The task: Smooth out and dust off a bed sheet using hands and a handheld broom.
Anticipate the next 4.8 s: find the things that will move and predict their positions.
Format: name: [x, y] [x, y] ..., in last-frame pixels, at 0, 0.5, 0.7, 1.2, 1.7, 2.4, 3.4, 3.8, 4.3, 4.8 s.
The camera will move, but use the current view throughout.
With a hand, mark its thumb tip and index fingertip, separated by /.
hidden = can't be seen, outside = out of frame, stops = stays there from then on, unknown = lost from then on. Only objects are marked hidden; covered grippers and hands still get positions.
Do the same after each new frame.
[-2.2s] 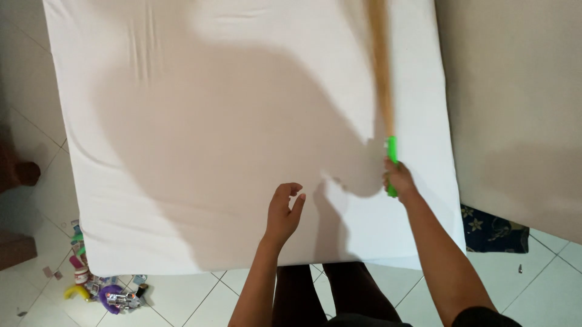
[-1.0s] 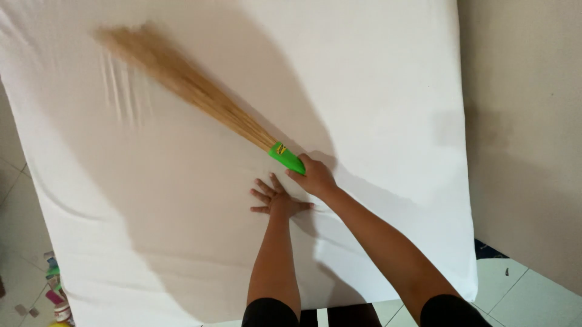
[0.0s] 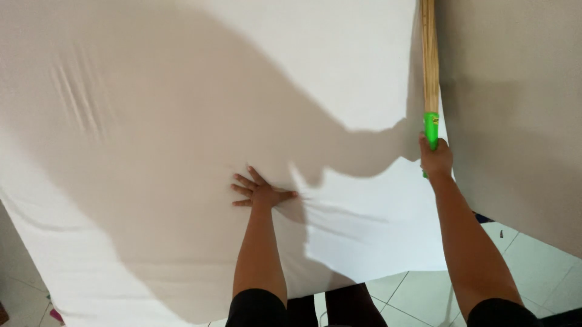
straw hand broom with green handle: [430, 64] [342, 127] [425, 146] [363, 141] [200, 307] [152, 278] [69, 257] [81, 186] [84, 206] [89, 209]
white bed sheet: [227, 150] [227, 150] [227, 150] [227, 150] [227, 150] [227, 150] [227, 150] [203, 104] [215, 123] [201, 138]
left hand: [299, 195]/[246, 168] [264, 202]/[213, 178] [269, 217]/[246, 200] [281, 256]/[264, 235] [202, 323]/[179, 316] outside outside [98, 272]/[100, 270] [99, 261]/[106, 258] [67, 284]/[83, 289]
right hand: [420, 135]/[425, 149] [377, 218]/[391, 215] [416, 233]/[423, 241] [353, 234]/[363, 229] [286, 324]/[283, 312] [233, 302]/[232, 289] [160, 283]/[159, 269] [139, 272]/[144, 268] [132, 300]/[135, 295] [135, 298]/[141, 294]

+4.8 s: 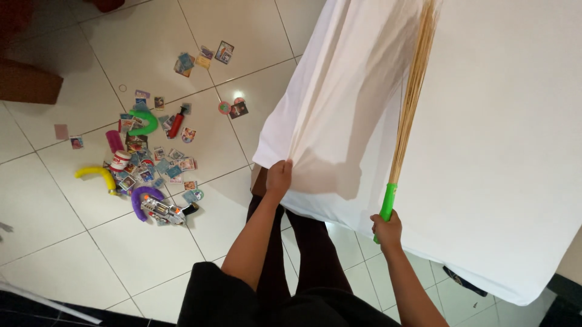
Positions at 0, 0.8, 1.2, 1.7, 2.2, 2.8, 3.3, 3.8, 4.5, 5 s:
straw hand broom with green handle: [406, 125] [336, 126] [448, 132] [329, 134] [455, 171] [460, 168] [339, 55] [379, 55] [473, 66] [541, 21]
white bed sheet: [441, 127] [431, 140] [402, 128] stops
left hand: [288, 159]/[286, 171] [275, 183]/[266, 182] [259, 181]/[249, 174] [308, 157]/[305, 145] [362, 139]/[363, 123] outside outside outside outside outside
right hand: [373, 216]/[379, 215] [335, 217]/[341, 209] [404, 208]/[412, 208] [362, 214]/[363, 207] [385, 191]/[382, 195] [375, 176]/[373, 182] [301, 150]/[311, 147] [315, 105]/[322, 111] [398, 70]/[395, 81] [443, 50]/[444, 63]

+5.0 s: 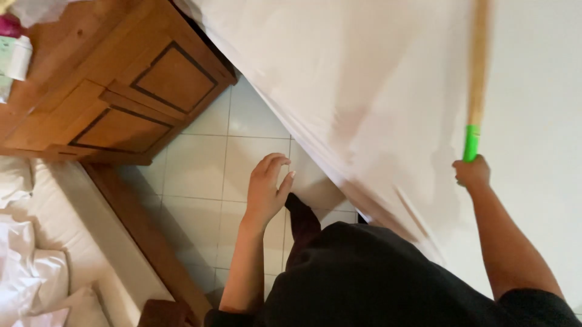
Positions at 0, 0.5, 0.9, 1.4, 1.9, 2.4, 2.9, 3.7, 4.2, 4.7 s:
straw hand broom with green handle: [477, 82] [277, 122] [519, 70] [313, 58] [386, 31] [449, 44] [258, 59] [243, 54] [395, 50] outside
left hand: [291, 173]/[286, 162] [220, 127]/[216, 117] [223, 57]/[220, 46] outside outside outside outside outside outside outside
right hand: [454, 162]/[464, 162] [329, 171]/[334, 164] [443, 107]/[446, 113] [358, 114]/[359, 108] [364, 97]/[369, 98] [394, 108]/[399, 114] [260, 123]/[265, 121] [239, 117]/[247, 114] [335, 77]/[336, 82] [281, 58]/[287, 54]

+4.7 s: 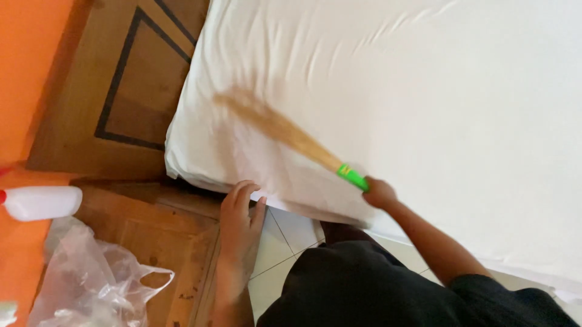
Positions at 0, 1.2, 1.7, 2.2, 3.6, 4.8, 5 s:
straw hand broom with green handle: [302, 144] [454, 66] [273, 116] [374, 40] outside [304, 47] [333, 50]
left hand: [262, 199]/[256, 189] [244, 134]/[238, 125] [224, 96]/[218, 86] [211, 91]/[204, 82] [197, 78]/[191, 71] [195, 98]/[187, 88] [205, 129]/[196, 119]
right hand: [365, 193]/[365, 185] [402, 114]/[405, 117] [337, 152]/[336, 144] [357, 104]/[365, 104] [338, 46]/[344, 49] [355, 105]/[359, 99] [335, 114]/[340, 117]

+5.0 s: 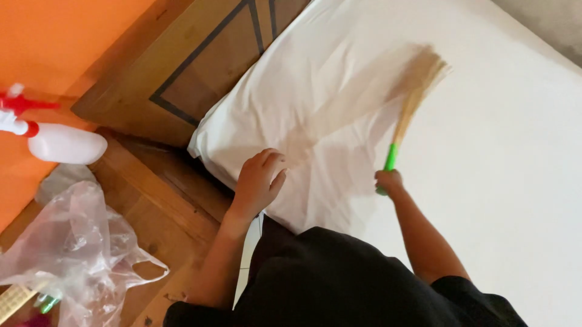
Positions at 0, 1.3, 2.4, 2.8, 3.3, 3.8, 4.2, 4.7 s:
straw hand broom with green handle: [405, 118] [388, 144] [370, 161] [294, 190] [326, 186] [411, 291] [440, 265] [460, 316]
left hand: [286, 172]/[282, 160] [267, 244]/[263, 233] [201, 308]/[196, 282] [207, 302]/[204, 278] [237, 295]/[240, 271] [257, 281]/[263, 261] [302, 289]/[309, 270] outside/[402, 312]
right hand: [376, 175]/[379, 178] [396, 224]/[405, 221] [340, 211]/[345, 214] [328, 265]/[335, 255] [309, 253]/[314, 252] outside [378, 293]/[374, 299] outside

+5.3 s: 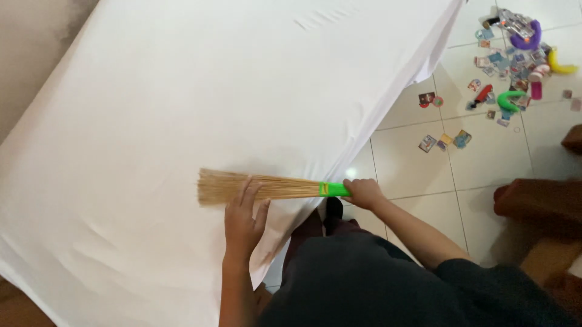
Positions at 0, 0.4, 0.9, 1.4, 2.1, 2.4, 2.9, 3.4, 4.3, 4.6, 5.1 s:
straw hand broom with green handle: [280, 188] [468, 85] [259, 157] outside outside [357, 15] [496, 34] [318, 82] [326, 50] stops
white bed sheet: [205, 141] [205, 141] [205, 141] [205, 141] [205, 141] [205, 141] [205, 141] [205, 141] outside outside outside
left hand: [266, 198]/[258, 184] [253, 161]/[247, 146] [249, 121]/[243, 108] [297, 59]/[290, 47] [330, 27]/[320, 15] [324, 43]/[316, 32] [352, 36]/[347, 21] [357, 12]/outside outside [434, 3]/outside [435, 5]/outside
right hand: [342, 199]/[349, 187] [431, 130]/[428, 141] [315, 165]/[322, 154] [432, 44]/[431, 58] [431, 31]/[435, 45] [385, 68]/[396, 71] [471, 82]/[467, 101] [378, 103]/[381, 92] outside outside/[437, 3] outside

